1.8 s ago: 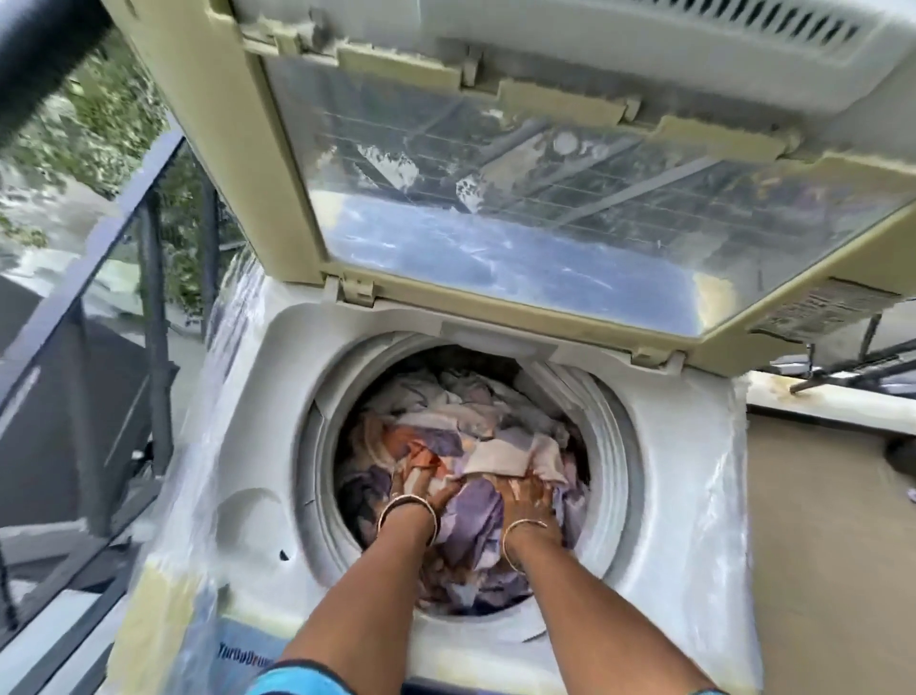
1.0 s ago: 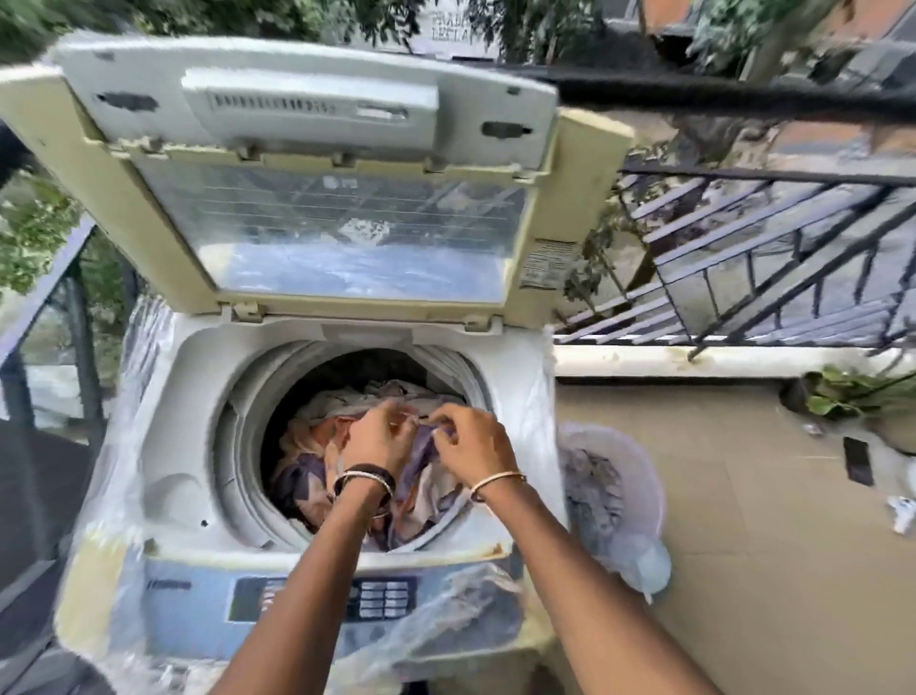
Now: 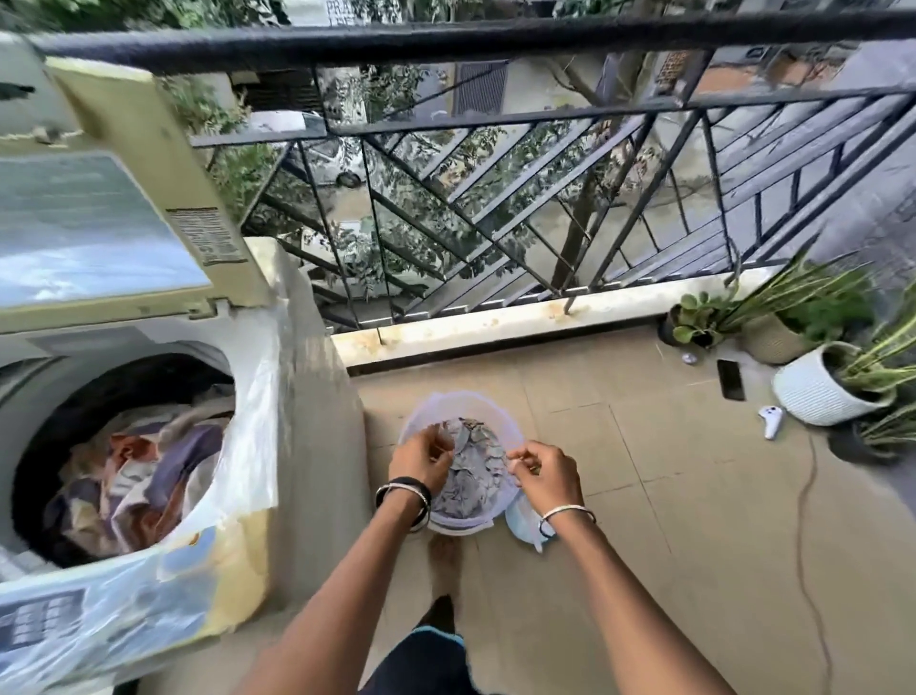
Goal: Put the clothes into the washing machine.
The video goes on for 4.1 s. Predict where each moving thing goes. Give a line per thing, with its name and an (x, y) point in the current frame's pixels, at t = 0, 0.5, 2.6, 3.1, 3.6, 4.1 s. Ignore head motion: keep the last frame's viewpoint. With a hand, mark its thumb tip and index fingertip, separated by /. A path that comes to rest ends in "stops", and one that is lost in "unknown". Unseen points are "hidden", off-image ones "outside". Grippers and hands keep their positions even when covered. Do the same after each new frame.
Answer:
light grey bedsheet: (469, 467) (469, 467) (500, 388) (493, 381) (462, 363) (361, 560)
left hand: (447, 455)/(452, 453) (444, 417)/(442, 413) (469, 411)/(462, 406) (413, 304)/(403, 307) (299, 168)/(338, 156) outside
right hand: (514, 467)/(505, 463) (505, 440)/(497, 437) (526, 327)/(539, 330) (556, 414)/(555, 376) (464, 408)/(483, 407) (411, 149)/(394, 174)

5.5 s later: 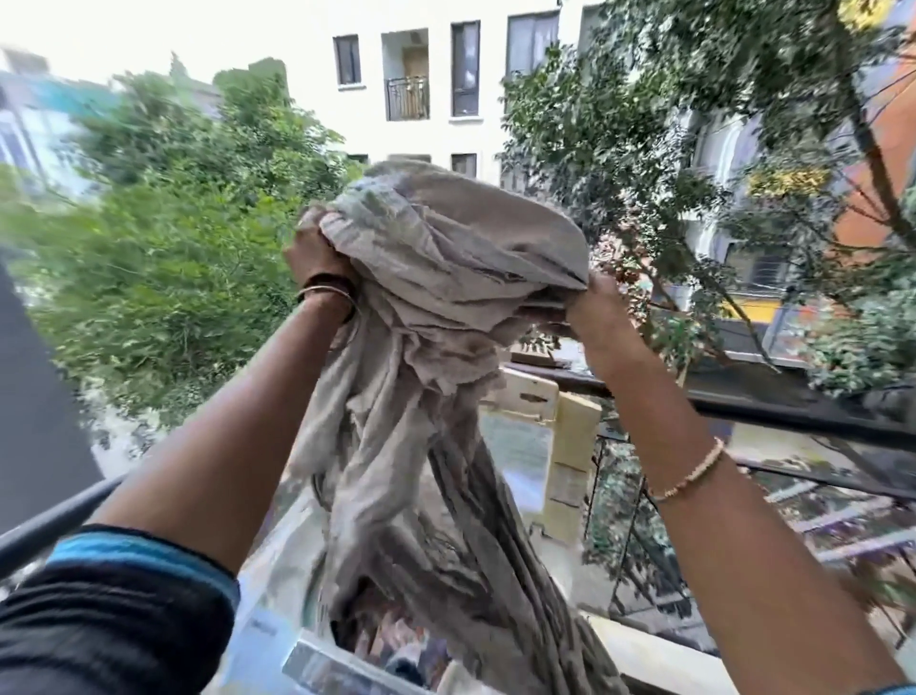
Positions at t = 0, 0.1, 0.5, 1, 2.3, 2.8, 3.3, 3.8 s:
light grey bedsheet: (437, 387) (428, 421) (446, 533) (450, 614) (508, 600) (458, 482) (390, 482) (419, 579)
left hand: (331, 229)/(324, 226) (343, 267)/(342, 257) (383, 476)/(378, 467) (421, 562)/(416, 554) (589, 650)/(582, 559) (433, 418)/(440, 409) (381, 429)/(385, 417) (396, 594)/(393, 572)
right hand: (559, 287)/(542, 289) (546, 324)/(535, 324) (508, 449)/(519, 419) (446, 662)/(446, 629) (646, 595)/(635, 572) (466, 399)/(482, 381) (426, 412)/(432, 402) (420, 592)/(463, 555)

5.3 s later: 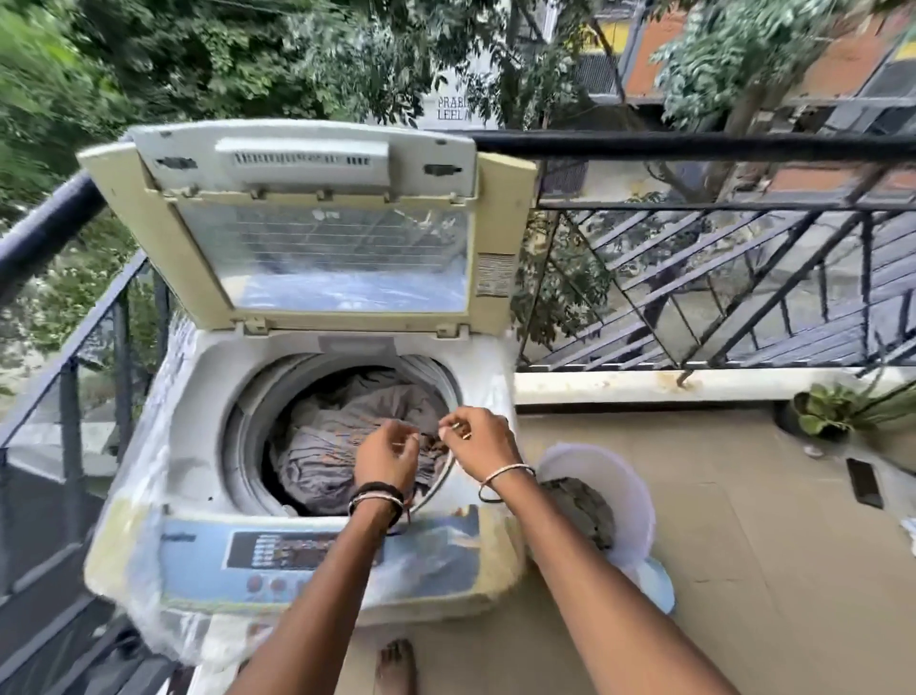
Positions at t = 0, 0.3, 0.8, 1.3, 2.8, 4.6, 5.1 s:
brown bedsheet: (580, 512) (580, 512) (580, 512) (580, 512) (599, 469) (705, 353) (725, 363)
left hand: (416, 438)/(417, 439) (546, 461)/(552, 462) (631, 483)/(634, 481) (598, 472)/(592, 477) (611, 512)/(591, 481) outside unknown
right hand: (442, 431)/(442, 429) (573, 471)/(562, 470) (672, 499)/(669, 503) (660, 510)/(661, 505) (626, 476)/(645, 483) (826, 262)/(782, 245) unknown

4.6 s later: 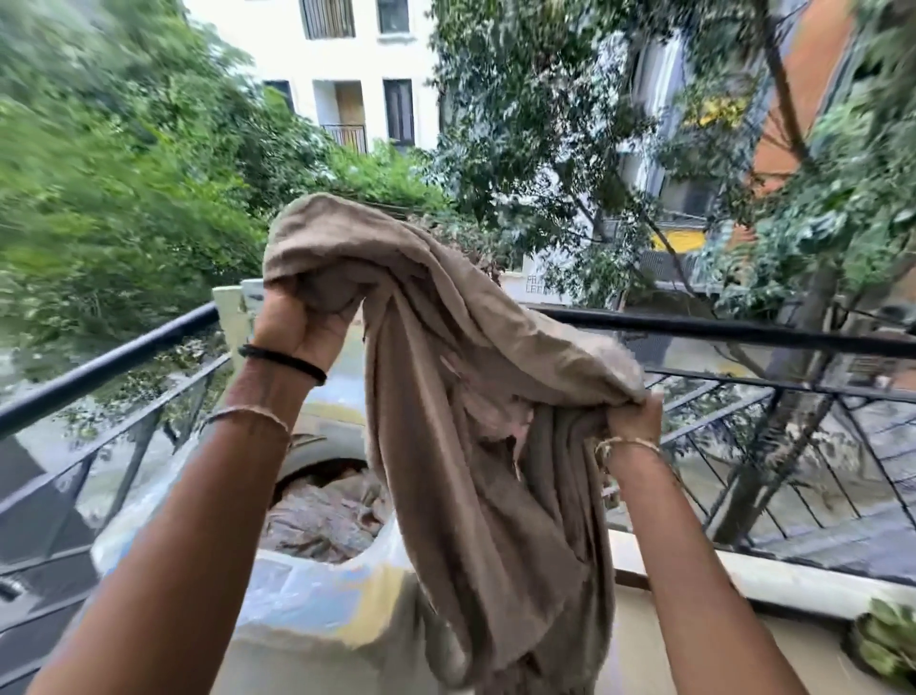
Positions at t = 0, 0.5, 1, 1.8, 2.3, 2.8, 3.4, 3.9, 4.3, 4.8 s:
brown bedsheet: (479, 430) (370, 385) (323, 359) (369, 504) (379, 539) (369, 533) (359, 474) (323, 463) (345, 522) (367, 541)
left hand: (315, 245)/(344, 237) (145, 262)/(156, 229) (196, 246)/(197, 242) (309, 453)/(295, 435) (305, 519)/(309, 505) (372, 483)/(396, 443) (367, 459)/(392, 409) (284, 403)/(298, 389) (302, 479)/(311, 468) (325, 503)/(320, 482)

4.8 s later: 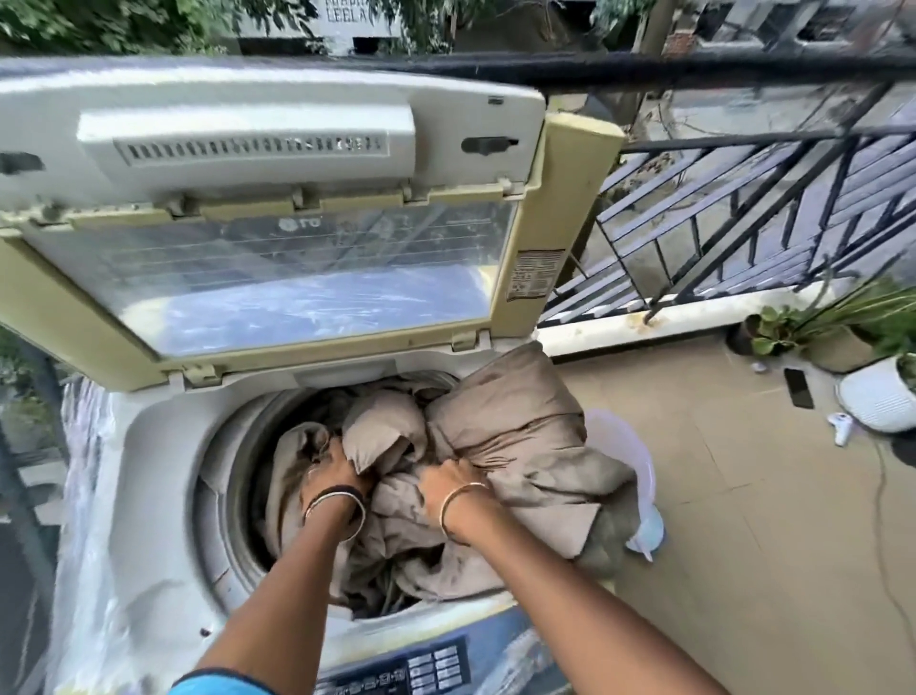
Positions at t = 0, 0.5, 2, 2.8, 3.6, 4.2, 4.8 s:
brown bedsheet: (451, 487) (464, 492) (295, 463) (360, 496) (368, 481) (368, 483) (366, 474)
left hand: (370, 471)/(336, 441) (469, 433)/(443, 389) (83, 404)/(58, 313) (361, 541)/(309, 470) (330, 510)/(311, 454) (331, 512)/(336, 508) (633, 582)/(658, 582)
right hand: (431, 490)/(432, 479) (603, 507)/(621, 440) (265, 334)/(235, 239) (363, 585)/(375, 430) (356, 517)/(359, 425) (407, 491)/(392, 435) (696, 577)/(669, 562)

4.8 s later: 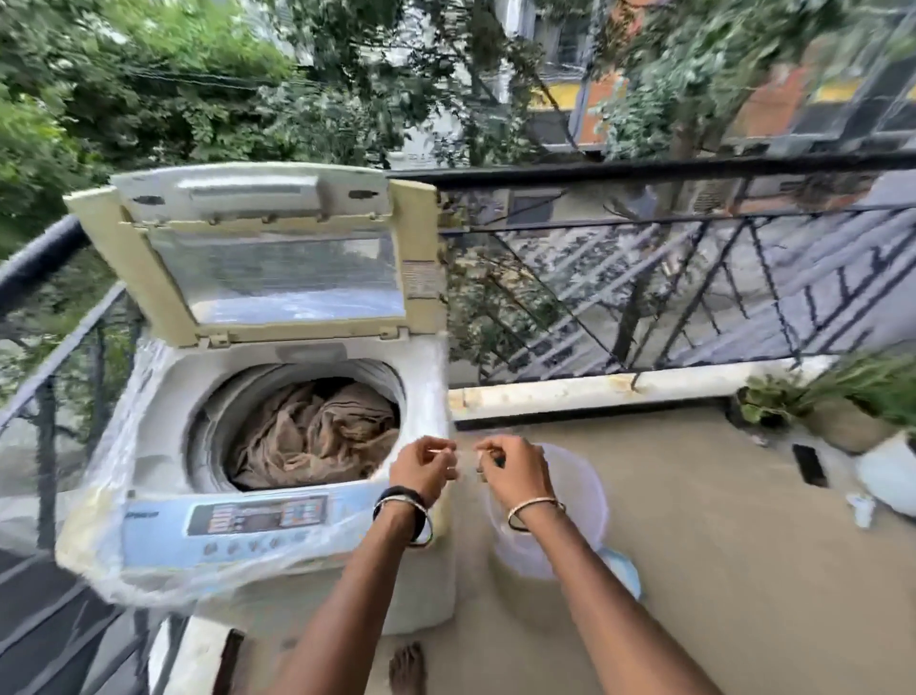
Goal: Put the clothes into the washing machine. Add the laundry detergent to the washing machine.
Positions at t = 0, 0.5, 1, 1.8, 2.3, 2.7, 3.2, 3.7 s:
blue detergent bowl with pink spoon: (620, 576) (620, 576) (620, 576) (612, 573) (652, 565) (689, 520) (651, 472) (414, 502)
left hand: (441, 462)/(454, 458) (608, 569)/(621, 567) (637, 551)/(640, 559) (595, 577)/(580, 571) (628, 572)/(617, 563) (665, 517)/(649, 519) (616, 452)/(604, 462) (359, 503)/(367, 511)
right hand: (480, 456)/(472, 453) (670, 578)/(661, 577) (719, 613)/(714, 607) (633, 587)/(637, 587) (682, 594)/(674, 580) (732, 557)/(717, 539) (705, 487)/(681, 473) (529, 466)/(519, 471)

